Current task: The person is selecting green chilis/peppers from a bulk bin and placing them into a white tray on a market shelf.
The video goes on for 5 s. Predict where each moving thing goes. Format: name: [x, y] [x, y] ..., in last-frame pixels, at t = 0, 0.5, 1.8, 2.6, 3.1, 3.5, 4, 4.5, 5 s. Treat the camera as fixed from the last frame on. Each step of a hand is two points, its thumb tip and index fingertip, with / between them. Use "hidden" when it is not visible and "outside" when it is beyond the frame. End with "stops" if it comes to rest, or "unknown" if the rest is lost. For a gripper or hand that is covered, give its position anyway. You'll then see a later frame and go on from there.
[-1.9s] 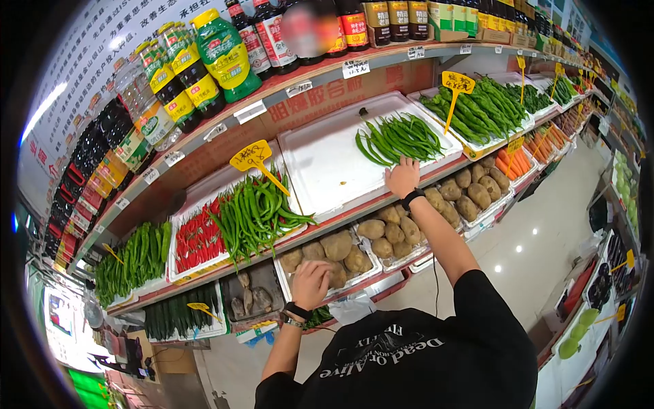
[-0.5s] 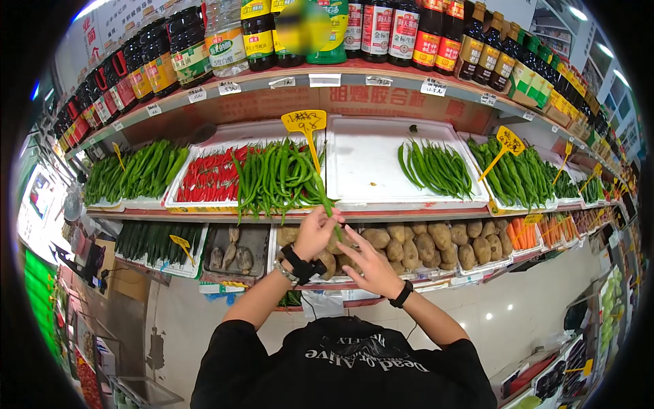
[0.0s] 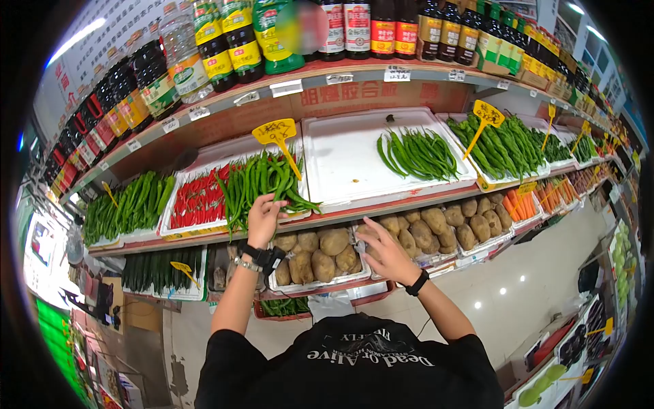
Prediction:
long green chili pepper: hidden hidden [405, 167] [373, 212] [335, 213] [282, 198] [250, 190] [255, 176] hidden
left hand: [276, 202]/[273, 196] [270, 183]/[265, 173] [309, 210]/[306, 195] [351, 209]/[367, 214] [344, 227]/[345, 229] [289, 230]/[287, 228] [250, 210]/[244, 207] [258, 189]/[250, 181] [312, 232]/[314, 222]
right hand: [364, 256]/[359, 236] [400, 205]/[404, 185] [415, 186]/[418, 181] [388, 223]/[386, 216] [364, 259]/[357, 243] [391, 213]/[388, 187] stops

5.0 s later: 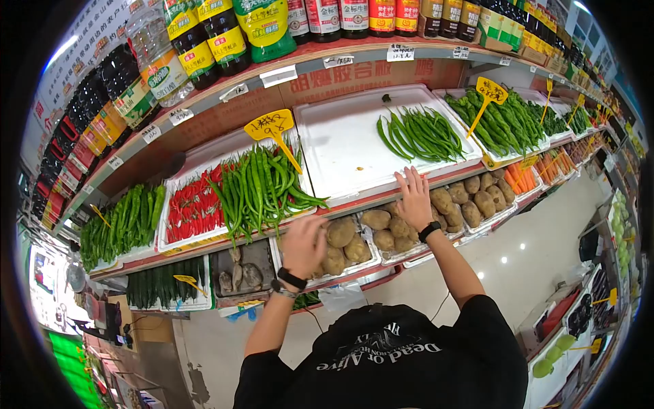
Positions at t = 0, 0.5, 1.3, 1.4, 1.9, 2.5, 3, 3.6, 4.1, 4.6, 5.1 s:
long green chili pepper: [383, 138] [383, 138] [383, 138] [383, 138] [384, 143] [377, 178] [327, 184] [221, 192] hidden hidden hidden
curved green chili pepper: hidden hidden hidden hidden hidden hidden hidden hidden hidden [452, 118] [421, 168]
left hand: [324, 233]/[325, 221] [364, 222]/[355, 195] [362, 205]/[354, 189] [363, 201]/[356, 190] [362, 205]/[353, 191] [373, 181]/[381, 184] [332, 210]/[329, 205] [227, 199]/[224, 200] [233, 210]/[225, 205] [274, 241]/[271, 234] [421, 193]/[412, 173]
right hand: [400, 200]/[397, 174] [401, 202]/[396, 174] [391, 178]/[394, 163] [391, 168]/[396, 162] [399, 164]/[398, 159] [406, 186]/[399, 185] [411, 179]/[406, 161] [429, 158]/[430, 146] [450, 147]/[452, 137] [460, 127]/[460, 128] [453, 189]/[449, 187]

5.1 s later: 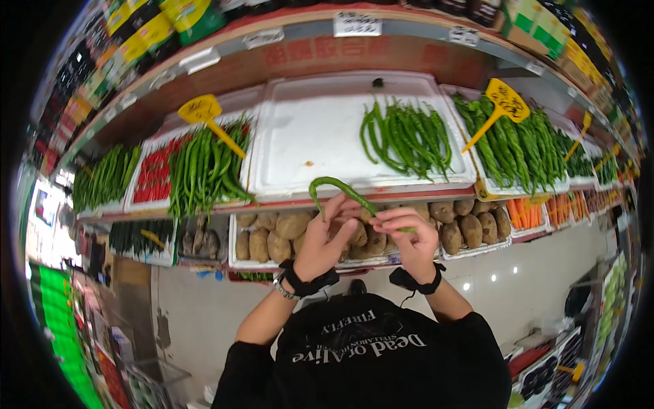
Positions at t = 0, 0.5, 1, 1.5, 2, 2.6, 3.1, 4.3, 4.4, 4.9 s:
curved green chili pepper: [349, 191] [311, 229] [185, 174] [187, 150] hidden hidden hidden hidden hidden hidden
long green chili pepper: hidden hidden hidden hidden hidden [415, 135] [284, 207] [184, 154] [186, 154] hidden
left hand: [349, 220]/[346, 190] [312, 232]/[314, 224] [189, 190]/[193, 189] [184, 155]/[177, 162] [224, 193]/[219, 184] [309, 232]/[308, 223] [306, 224]/[309, 219] [184, 174]/[179, 170] [186, 173]/[181, 170] [245, 194]/[241, 178]
right hand: [388, 230]/[383, 225] [370, 234]/[359, 225] [433, 191]/[431, 181] [452, 194]/[454, 182] [423, 166]/[422, 156] [419, 162]/[417, 146] [331, 244]/[314, 230] [447, 184]/[446, 176] [454, 184]/[454, 176] [444, 175]/[445, 165]

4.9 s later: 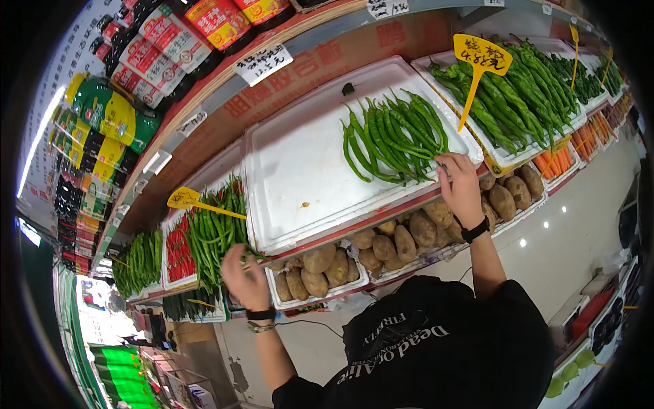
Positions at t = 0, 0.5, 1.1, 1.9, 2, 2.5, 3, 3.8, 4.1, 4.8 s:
long green chili pepper: [436, 123] [431, 122] [353, 236] [187, 275] [185, 262] [190, 248] hidden hidden hidden hidden
long green chili pepper: hidden hidden hidden hidden hidden [406, 133] [408, 123] [327, 271] [330, 276] [308, 276]
left hand: [251, 258]/[241, 246] [317, 262]/[308, 243] [352, 265]/[348, 244] [198, 300]/[194, 293] [192, 283]/[189, 279] [207, 262]/[197, 257] [270, 285]/[264, 276] [321, 287]/[307, 277] [317, 290]/[306, 280] [337, 288]/[333, 275]
right hand: [442, 169]/[440, 159] [460, 153]/[457, 145] [377, 289]/[365, 289] [414, 168]/[411, 150] [413, 169]/[411, 151] [420, 160]/[418, 152] [420, 144]/[421, 138] [355, 252]/[346, 247] [352, 251]/[342, 248] [354, 284]/[347, 274]

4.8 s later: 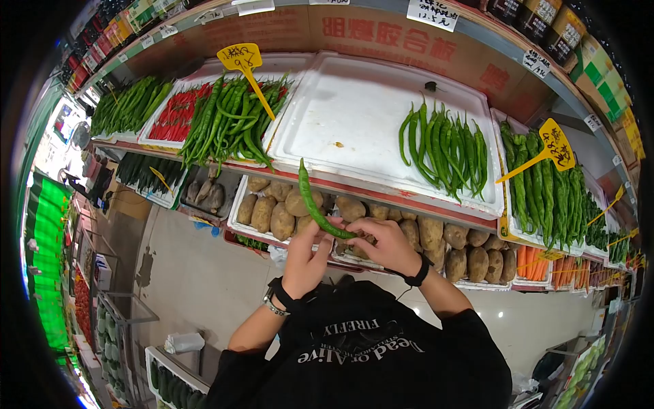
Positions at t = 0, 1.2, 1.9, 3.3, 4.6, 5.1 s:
long green chili pepper: [312, 208] [230, 95] hidden hidden hidden hidden
long green chili pepper: hidden hidden hidden [459, 138] [229, 110] hidden
left hand: [334, 236]/[337, 222] [243, 108]/[233, 98] [312, 193]/[315, 171] [316, 199]/[311, 173] [228, 129]/[222, 127] [251, 118]/[245, 103]
right hand: [349, 242]/[348, 229] [447, 198]/[452, 184] [434, 178]/[435, 171] [470, 158]/[470, 159] [432, 184]/[431, 177] [446, 188]/[453, 179]

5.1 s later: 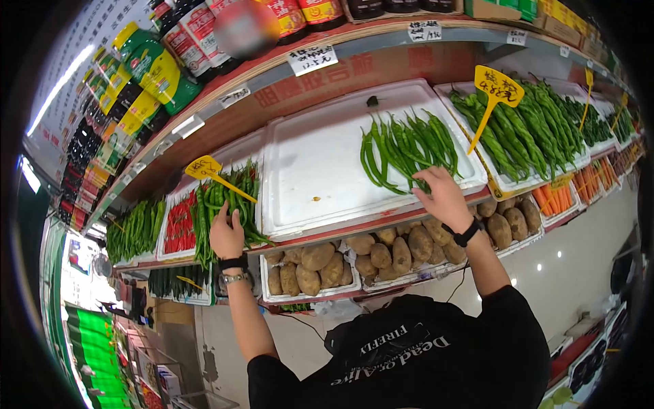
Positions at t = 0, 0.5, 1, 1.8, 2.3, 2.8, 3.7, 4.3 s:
long green chili pepper: hidden hidden [393, 156] [398, 152] [401, 149] [399, 149] [235, 232] [209, 210]
left hand: [236, 210]/[225, 200] [320, 239]/[309, 221] [315, 240]/[304, 224] [314, 242]/[305, 225] [315, 242]/[307, 224] [314, 243]/[305, 225] [262, 257]/[258, 250] [222, 219]/[219, 230]
right hand: [418, 189]/[419, 178] [410, 181]/[410, 170] [409, 178]/[412, 172] [411, 165]/[414, 164] [408, 173]/[410, 171] [410, 174]/[411, 168] [389, 213]/[380, 196] [413, 207]/[410, 178]

